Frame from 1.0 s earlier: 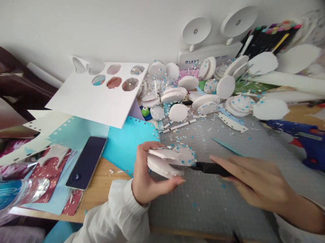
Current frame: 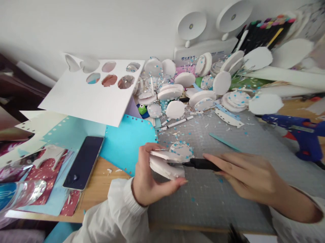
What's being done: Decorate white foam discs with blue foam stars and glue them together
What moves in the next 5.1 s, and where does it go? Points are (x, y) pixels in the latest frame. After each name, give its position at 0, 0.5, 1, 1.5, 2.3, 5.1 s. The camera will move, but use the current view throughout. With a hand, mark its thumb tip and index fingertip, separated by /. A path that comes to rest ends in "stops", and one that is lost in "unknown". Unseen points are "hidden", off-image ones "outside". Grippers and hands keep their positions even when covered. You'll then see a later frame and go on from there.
black craft knife: (211, 165) (207, 166) (205, 163) (207, 166) (219, 165) (245, 162)
layered white foam disc: (167, 165) (164, 164) (163, 157) (165, 163) (170, 166) (210, 201)
left hand: (185, 182)/(162, 149) (167, 178)/(160, 150) (177, 173)/(160, 140) (166, 179)/(167, 142) (166, 173)/(175, 147) outside
right hand: (219, 168)/(204, 157) (214, 168)/(201, 158) (211, 166)/(201, 156) (215, 166)/(203, 158) (228, 168)/(214, 156) (218, 218)/(208, 213)

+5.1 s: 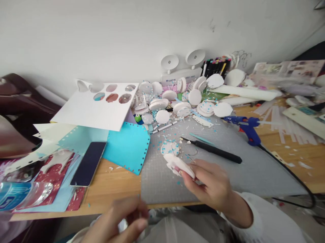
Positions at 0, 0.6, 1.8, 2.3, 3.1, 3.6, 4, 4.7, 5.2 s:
layered white foam disc: (180, 165) (175, 173) (167, 211) hidden hidden hidden hidden hidden hidden
small pink and white piece: (176, 169) (169, 176) (135, 168) (130, 171) (169, 158) (168, 155) (169, 159) stops
left hand: (154, 207)/(153, 213) (172, 179)/(168, 188) (135, 172)/(141, 173) (130, 178)/(134, 177) (166, 152)/(167, 167) (166, 161)/(165, 166) (167, 166)/(160, 171) (168, 160)/(170, 170) (165, 154)/(166, 167)
right hand: (184, 173)/(179, 173) (182, 183)/(172, 175) (176, 209)/(168, 204) outside/(124, 242) (171, 164)/(169, 157) (171, 160)/(168, 156) (171, 163)/(173, 162) (172, 164)/(172, 157) (173, 159)/(176, 164)

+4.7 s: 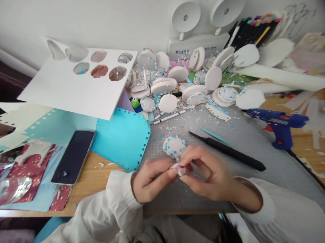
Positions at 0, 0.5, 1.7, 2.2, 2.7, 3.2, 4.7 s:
left hand: (177, 173)/(177, 183) (173, 163)/(171, 177) (182, 175)/(173, 177) (182, 176)/(173, 178) (182, 173)/(175, 173) (182, 171)/(175, 173) (176, 169)/(176, 173)
right hand: (181, 176)/(183, 170) (183, 171)/(187, 178) (182, 173)/(185, 181) (182, 170)/(186, 181) (181, 170)/(187, 180) (182, 170)/(190, 179) (185, 167)/(188, 176)

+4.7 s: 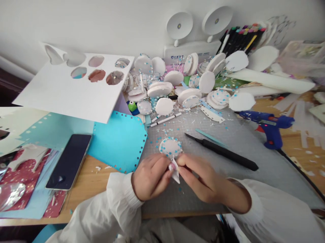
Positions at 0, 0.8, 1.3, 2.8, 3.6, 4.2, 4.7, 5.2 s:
small pink and white piece: (174, 169) (172, 164) (175, 173) (175, 167) (174, 163) (172, 162) (173, 166) (174, 170)
left hand: (172, 171)/(172, 175) (172, 170)/(170, 174) (176, 174)/(173, 180) (171, 168)/(176, 166) (174, 161)/(173, 172) (173, 167)/(173, 169) (175, 171)/(173, 178) (178, 175)/(178, 183)
right hand: (180, 168)/(183, 178) (179, 169)/(188, 180) (180, 172)/(188, 184) (177, 169)/(183, 181) (175, 165)/(176, 172) (177, 166)/(176, 172) (178, 172)/(178, 180) (178, 176)/(182, 185)

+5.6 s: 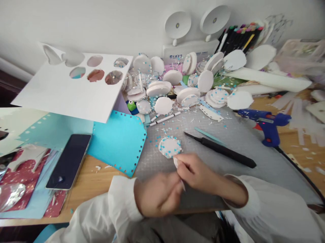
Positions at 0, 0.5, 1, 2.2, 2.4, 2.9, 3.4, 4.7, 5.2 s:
small pink and white piece: (176, 162) (178, 157) (185, 196) (182, 180) (168, 171) (170, 161) (171, 166) (171, 170) hidden
small white foam scrap: (182, 185) (160, 161) (176, 198) hidden hidden hidden hidden hidden hidden
left hand: (183, 186)/(180, 192) (157, 161)/(161, 177) (178, 208)/(193, 211) outside (163, 194)/(151, 198) (171, 164)/(167, 175) (170, 166)/(168, 177) (175, 176)/(170, 176) (174, 170)/(170, 169)
right hand: (177, 166)/(186, 176) (180, 153)/(177, 165) (189, 191)/(189, 191) (184, 185)/(180, 185) (173, 176)/(169, 174) (171, 167)/(174, 170) (174, 170)/(178, 176) (176, 172)/(179, 181) (178, 171)/(182, 181)

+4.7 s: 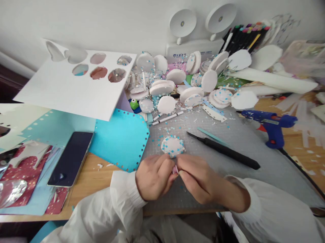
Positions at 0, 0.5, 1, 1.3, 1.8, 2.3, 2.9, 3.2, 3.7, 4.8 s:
small pink and white piece: (175, 169) hidden hidden hidden (178, 167) (172, 165) (175, 172) (176, 174) (177, 169) (172, 160)
left hand: (179, 175)/(174, 175) (178, 169)/(174, 168) (177, 170)/(175, 170) (177, 171)/(177, 171) (180, 176)/(179, 167) (173, 170)/(171, 174) (178, 175)/(173, 180) (180, 178)/(176, 183) (177, 169)/(173, 185) (176, 160)/(172, 179)
right hand: (180, 172)/(184, 181) (182, 171)/(186, 180) (182, 171)/(192, 180) (180, 170)/(191, 179) (186, 171)/(190, 182) (180, 173)/(179, 178) (181, 175)/(183, 184) (182, 176)/(186, 186) (181, 172)/(187, 179) (180, 166)/(175, 166)

